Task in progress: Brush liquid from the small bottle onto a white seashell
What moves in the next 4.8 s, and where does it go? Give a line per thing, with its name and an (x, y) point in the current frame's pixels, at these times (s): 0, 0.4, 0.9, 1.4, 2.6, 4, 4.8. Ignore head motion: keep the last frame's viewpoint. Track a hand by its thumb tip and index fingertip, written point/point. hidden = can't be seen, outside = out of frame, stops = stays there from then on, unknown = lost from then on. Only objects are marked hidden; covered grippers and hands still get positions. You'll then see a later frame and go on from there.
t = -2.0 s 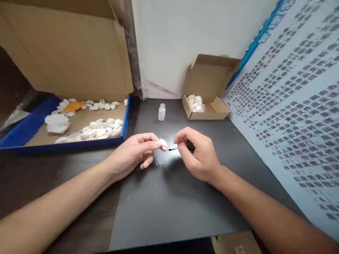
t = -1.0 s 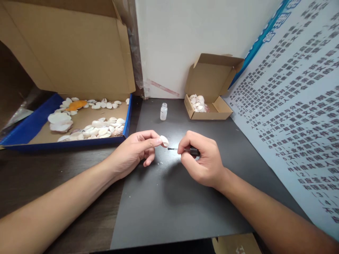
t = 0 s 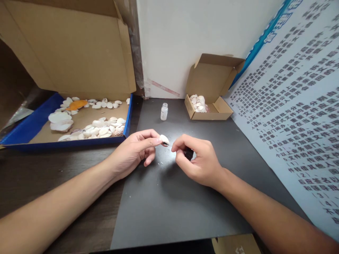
small white seashell: (164, 140) (163, 139) (163, 140) (163, 140) (164, 142) (158, 147) (159, 146)
small brush with black cap handle: (186, 152) (191, 152) (187, 153) (187, 152) (188, 150) (183, 157) (181, 158)
left hand: (166, 140)/(159, 145) (164, 138)/(160, 143) (164, 141)/(159, 146) (164, 140)/(158, 145) (165, 143)/(161, 144) (160, 146)/(157, 147) (160, 147)/(158, 149)
right hand: (180, 154)/(175, 156) (184, 151)/(181, 157) (180, 153)/(176, 159) (181, 151)/(176, 159) (182, 148)/(177, 156) (177, 161)/(182, 169) (172, 160)/(180, 168)

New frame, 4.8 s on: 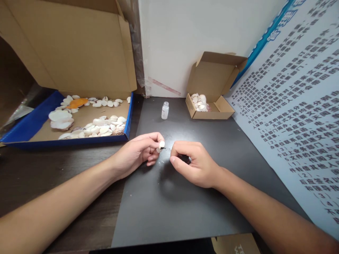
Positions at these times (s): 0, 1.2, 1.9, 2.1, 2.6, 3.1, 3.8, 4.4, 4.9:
small brush with black cap handle: (183, 157) (186, 152) (185, 157) (184, 156) (186, 154) (186, 158) (187, 160) (189, 157) (190, 154)
right hand: (174, 159)/(182, 168) (178, 151)/(188, 160) (174, 157)/(185, 166) (174, 156)/(185, 166) (177, 153)/(185, 163) (176, 159)/(188, 167) (176, 161)/(189, 170) (179, 156)/(190, 168) (180, 152)/(192, 164)

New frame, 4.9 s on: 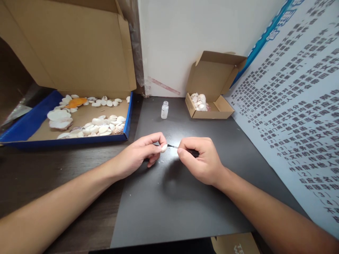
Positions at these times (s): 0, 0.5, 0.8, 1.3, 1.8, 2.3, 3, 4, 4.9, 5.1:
small white seashell: (164, 147) (160, 143) (150, 142) (154, 145) (160, 146) (159, 146) (161, 147) (163, 147) (165, 141) (165, 140)
small brush with black cap handle: (191, 152) (189, 156) (189, 156) (190, 158) (186, 159) (184, 160) (184, 159) (186, 155) (188, 156) (185, 156)
left hand: (167, 146)/(161, 152) (161, 142)/(158, 146) (151, 142)/(147, 145) (154, 144)/(153, 146) (160, 145)/(159, 147) (158, 144)/(157, 146) (160, 145)/(159, 147) (163, 144)/(161, 147) (166, 140)/(160, 147) (166, 139)/(161, 145)
right hand: (180, 151)/(193, 163) (178, 157)/(187, 167) (178, 157)/(187, 168) (178, 157)/(187, 169) (176, 159)/(185, 170) (173, 161)/(185, 170) (173, 158)/(187, 169) (175, 153)/(191, 164) (176, 152)/(191, 165) (173, 153)/(186, 166)

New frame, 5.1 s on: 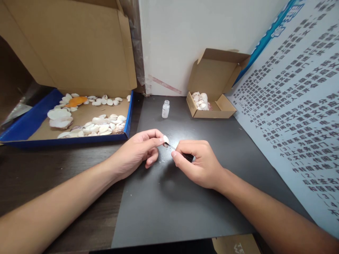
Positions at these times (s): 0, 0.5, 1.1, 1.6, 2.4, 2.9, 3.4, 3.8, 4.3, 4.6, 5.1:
small white seashell: (166, 140) (163, 138) (164, 138) (162, 134) (163, 137) (164, 138) (165, 141) (165, 141) (166, 142) (166, 142) (163, 139)
left hand: (168, 140)/(162, 145) (165, 136)/(161, 140) (167, 137)/(159, 141) (164, 134)/(158, 138) (165, 137)/(160, 140) (165, 138)/(160, 141) (166, 140)/(160, 143) (166, 140)/(161, 143) (167, 141)/(163, 144) (167, 142)/(163, 146) (165, 140)/(159, 142)
right hand: (175, 153)/(187, 168) (175, 153)/(180, 171) (171, 157)/(172, 171) (173, 151)/(174, 167) (175, 151)/(176, 165) (172, 158)/(174, 173) (176, 153)/(177, 170) (178, 152)/(178, 167) (177, 156)/(181, 171) (177, 155)/(187, 168) (178, 151)/(188, 165)

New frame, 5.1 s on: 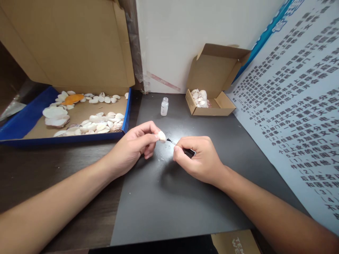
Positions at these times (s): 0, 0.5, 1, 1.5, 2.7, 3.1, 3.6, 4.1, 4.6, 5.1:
small white seashell: (162, 136) (161, 137) (164, 141) (165, 144) (163, 141) (163, 141) (164, 143) (164, 143) (162, 146) (161, 148)
left hand: (163, 137)/(157, 140) (160, 137)/(156, 139) (165, 141)/(160, 144) (167, 143)/(162, 147) (164, 141)/(162, 143) (164, 141)/(162, 143) (165, 143)/(162, 146) (165, 144)/(162, 147) (165, 143)/(161, 147) (164, 145)/(160, 150)
right hand: (177, 149)/(187, 163) (175, 155)/(179, 170) (175, 155)/(178, 171) (178, 149)/(179, 165) (176, 152)/(192, 165) (177, 151)/(193, 163) (177, 148)/(193, 161) (180, 145)/(196, 158) (177, 152)/(192, 166) (177, 155)/(192, 169)

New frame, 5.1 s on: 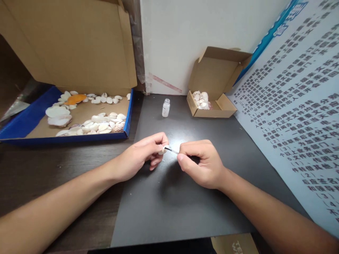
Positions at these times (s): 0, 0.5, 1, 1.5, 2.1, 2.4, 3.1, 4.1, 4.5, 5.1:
small white seashell: (163, 149) (163, 149) (164, 149) (166, 149) (165, 150) (162, 150) (162, 155) (161, 149) (156, 140) (154, 139)
small brush with black cap handle: (193, 158) (195, 157) (195, 155) (195, 157) (193, 154) (196, 156) (196, 157) (200, 154) (175, 155) (167, 169)
left hand: (166, 146)/(162, 151) (167, 147)/(161, 152) (167, 146)/(162, 153) (167, 148)/(162, 155) (167, 148)/(160, 155) (164, 146)/(161, 151) (164, 152)/(160, 156) (163, 146)/(160, 150) (158, 136)/(155, 141) (156, 137)/(153, 139)
right hand: (179, 156)/(194, 171) (180, 154)/(197, 170) (180, 152)/(198, 165) (179, 158)/(197, 171) (181, 153)/(197, 163) (182, 156)/(201, 168) (181, 158)/(201, 166) (185, 153)/(202, 166) (168, 158)/(173, 163) (169, 176)/(166, 177)

